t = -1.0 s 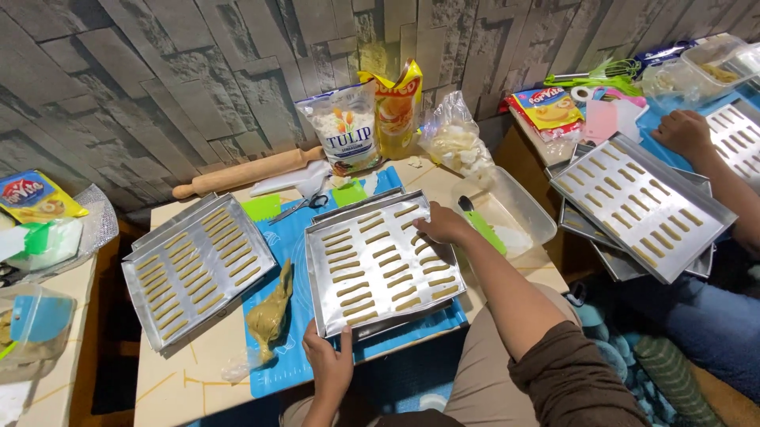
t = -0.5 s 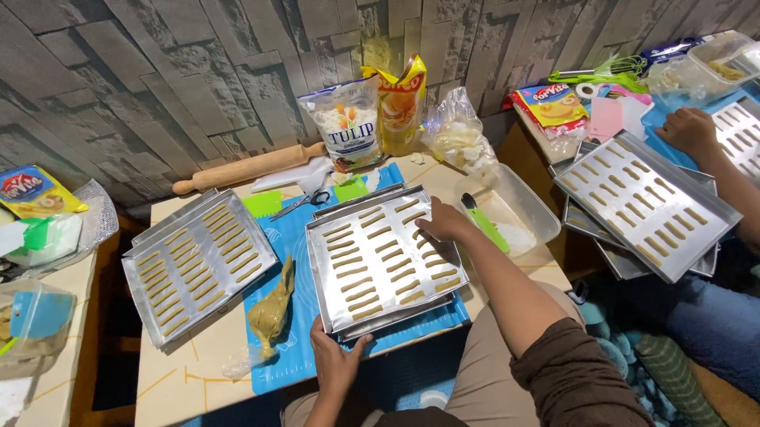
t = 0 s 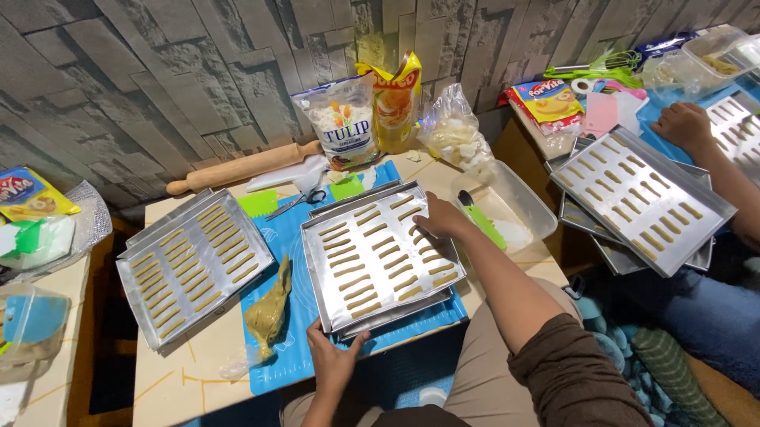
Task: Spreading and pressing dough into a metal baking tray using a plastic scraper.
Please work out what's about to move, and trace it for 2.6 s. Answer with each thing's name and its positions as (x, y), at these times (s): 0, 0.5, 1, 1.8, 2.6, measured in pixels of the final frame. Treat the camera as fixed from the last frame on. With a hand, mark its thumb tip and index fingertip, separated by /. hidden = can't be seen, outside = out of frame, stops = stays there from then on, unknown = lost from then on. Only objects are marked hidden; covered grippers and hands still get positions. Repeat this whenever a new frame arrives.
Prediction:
metal baking tray with straight dough strips: (195, 267) (195, 267) (195, 267) (188, 263) (240, 219)
left hand: (366, 333)/(322, 319) (326, 327)/(285, 310) (126, 324)/(114, 329) (116, 322)/(126, 324) (179, 300)/(190, 300)
right hand: (413, 219)/(426, 195) (416, 212)/(422, 187) (420, 207)/(418, 188) (419, 209)/(417, 194) (394, 210)/(381, 215)

